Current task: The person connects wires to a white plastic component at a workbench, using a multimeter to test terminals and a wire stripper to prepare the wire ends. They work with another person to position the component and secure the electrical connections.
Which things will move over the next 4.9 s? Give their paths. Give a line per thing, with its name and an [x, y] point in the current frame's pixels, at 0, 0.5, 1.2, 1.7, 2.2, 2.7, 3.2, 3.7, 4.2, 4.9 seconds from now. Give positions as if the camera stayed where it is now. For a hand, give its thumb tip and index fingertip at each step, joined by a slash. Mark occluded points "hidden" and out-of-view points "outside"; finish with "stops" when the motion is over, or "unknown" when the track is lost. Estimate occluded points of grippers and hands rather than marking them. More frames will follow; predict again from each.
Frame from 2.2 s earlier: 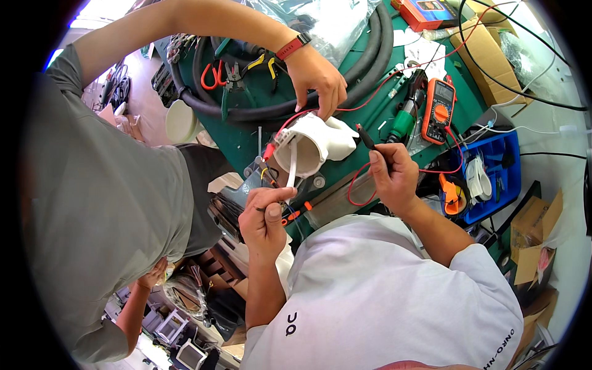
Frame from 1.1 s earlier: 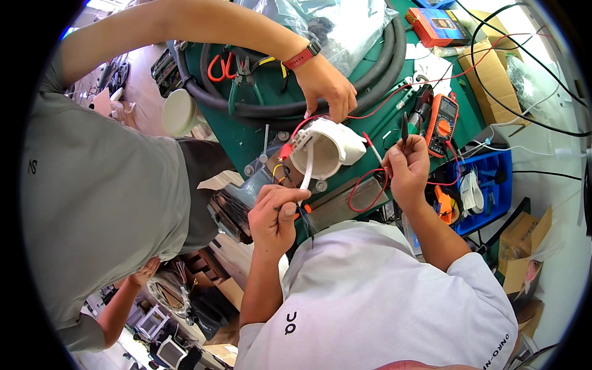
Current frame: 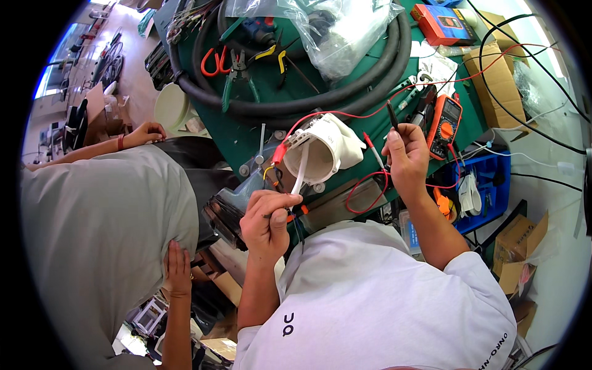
black test clip with lead: [392, 116] [390, 122] [270, 91] [327, 93] [321, 101] [322, 101] [332, 104] [354, 107] [356, 110] [358, 115]
left hand: [288, 208]/[294, 199] [284, 201]/[292, 196] [268, 188]/[284, 192] [274, 200]/[284, 202] [275, 202]/[283, 205] [274, 201]/[283, 205] [269, 198]/[279, 199] [266, 202]/[279, 204] [263, 202]/[278, 201] [262, 190]/[264, 170]
right hand: [391, 133]/[393, 132] [390, 140]/[393, 139] [282, 111]/[270, 112] [342, 115]/[320, 105] [327, 130]/[316, 105] [327, 129]/[318, 108] [337, 132]/[331, 109] [363, 126]/[364, 106] [363, 128]/[367, 109] [365, 127]/[373, 111]

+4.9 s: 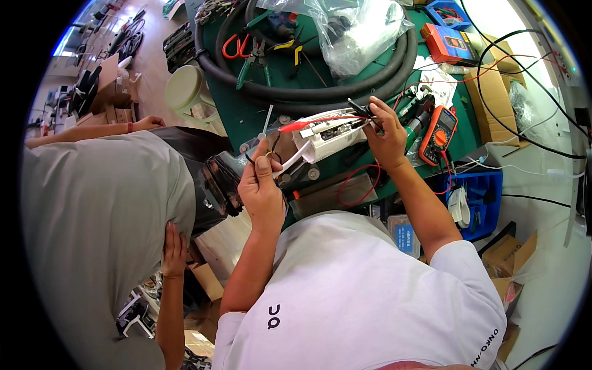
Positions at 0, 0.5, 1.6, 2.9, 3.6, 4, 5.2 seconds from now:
black test clip with lead: [359, 108] [372, 110] [308, 105] [314, 106] [315, 115] [313, 115] [348, 155]
red alligator clip with lead: [294, 127] [308, 128] [319, 129] [330, 123] [319, 127] [318, 129] [311, 117]
left hand: [262, 156]/[267, 141] [274, 153]/[285, 147] [277, 140]/[294, 142] [285, 137]/[294, 145] [304, 143]/[305, 156] [307, 144]/[306, 157] [300, 142]/[302, 148]
right hand: [364, 121]/[373, 105] [386, 118]/[386, 101] [322, 137]/[314, 125] [333, 132]/[332, 122] [321, 134]/[323, 128] [322, 136]/[324, 129] [366, 166]/[363, 163]

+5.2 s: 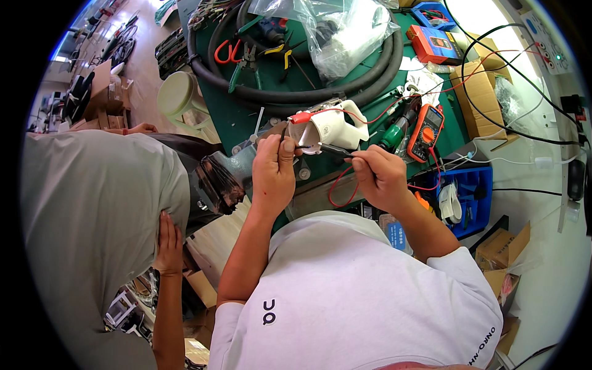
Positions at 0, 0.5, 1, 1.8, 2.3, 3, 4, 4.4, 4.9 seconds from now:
black test clip with lead: [337, 151] [359, 133] [338, 85] [328, 90] [326, 91] [329, 91] [331, 93] [329, 91] hidden
red alligator clip with lead: [301, 117] [299, 120] [287, 121] [291, 128] [291, 130] [290, 132] [293, 135] [294, 131] [301, 128]
left hand: [291, 140]/[292, 147] [288, 142]/[290, 151] [276, 142]/[283, 152] [279, 147]/[285, 156] [279, 149]/[285, 160] [282, 152]/[287, 162] [284, 155]/[289, 165] [285, 152]/[289, 161] [288, 146]/[294, 156]
right hand: [354, 161]/[352, 158] [376, 140]/[374, 143] [349, 111]/[346, 88] [340, 114]/[340, 91] [338, 113]/[339, 94] [340, 113]/[341, 94] [341, 115]/[343, 96] [343, 116]/[342, 92] [358, 100]/[359, 80]

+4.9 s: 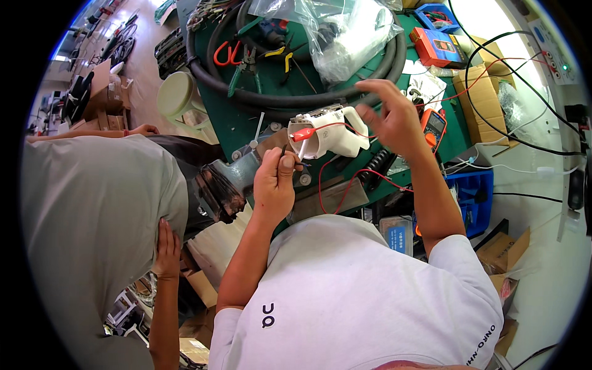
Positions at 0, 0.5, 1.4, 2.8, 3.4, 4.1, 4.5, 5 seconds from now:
white plastic charging connector housing with cable: [327, 132] [314, 140] [314, 134] [320, 135] [324, 137] [320, 135] [327, 134] [326, 133]
black test clip with lead: hidden hidden hidden hidden [342, 134] [317, 135] [389, 93] hidden
red alligator clip with lead: [302, 135] [302, 136] [317, 143] [321, 162] [327, 158] [327, 158] [325, 157] [321, 157]
right hand: [361, 108]/[363, 86] [316, 144]/[304, 127] [337, 143]/[328, 135] [342, 164]/[334, 136] [367, 140]/[367, 135] [339, 142]/[342, 138] [396, 98]/[400, 93] [346, 115]/[337, 95]

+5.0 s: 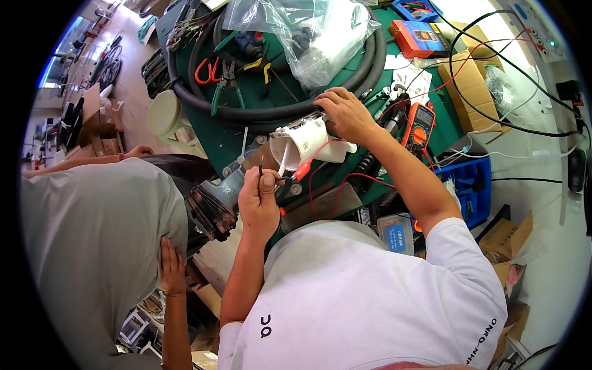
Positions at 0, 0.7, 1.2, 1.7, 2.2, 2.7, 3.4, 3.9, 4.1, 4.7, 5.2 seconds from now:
white plastic charging connector housing with cable: [309, 142] [308, 142] [313, 151] [318, 154] [316, 153] [316, 154] [315, 157] [323, 150] [322, 149] [328, 147] [327, 149]
red alligator clip with lead: [302, 170] [301, 164] [306, 148] [307, 144] [304, 141] [304, 141] [300, 145] stops
left hand: [268, 173]/[276, 182] [268, 170]/[280, 176] [274, 161]/[290, 161] [276, 159]/[292, 159] [271, 158]/[290, 157] [273, 159]/[292, 156] [280, 200]/[256, 178] [301, 191]/[300, 179] [298, 189]/[296, 182] [285, 186]/[279, 180] [283, 181]/[279, 176]
right hand: [330, 120]/[318, 101] [330, 118]/[318, 101] [323, 195]/[321, 174] [306, 202]/[306, 187] [309, 195]/[306, 180] [318, 188]/[312, 177] [315, 192]/[306, 183] [314, 194]/[307, 187] [317, 193]/[313, 180] [386, 183]/[385, 183] [315, 177]/[316, 173]

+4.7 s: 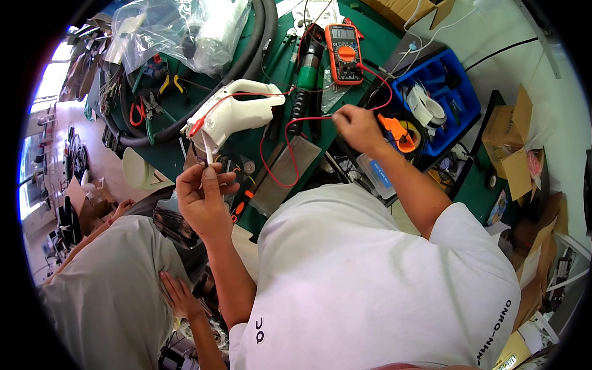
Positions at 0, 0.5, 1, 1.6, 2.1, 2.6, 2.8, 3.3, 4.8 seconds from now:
white plastic charging connector housing with cable: [232, 112] [230, 114] [222, 120] [221, 121] [218, 121] [217, 123] [217, 124] [217, 123] [235, 110]
red and gray multimeter probe: hidden hidden hidden [262, 157] [228, 173] [235, 169] [235, 169] [234, 172] [213, 182]
left hand: [208, 169]/[204, 166] [203, 166]/[199, 163] [204, 163]/[209, 162] [201, 162]/[207, 157] [208, 159]/[213, 147] [208, 161]/[216, 153] [207, 161]/[213, 155] [207, 161]/[210, 155] [180, 175]/[186, 168]
right hand: [335, 117]/[337, 118] [264, 147]/[265, 143] [267, 147]/[268, 143] [270, 170]/[261, 161] [275, 206]/[259, 206] [278, 201]/[264, 202] [280, 200]/[265, 201] [279, 200]/[266, 201] [373, 130]/[370, 136]

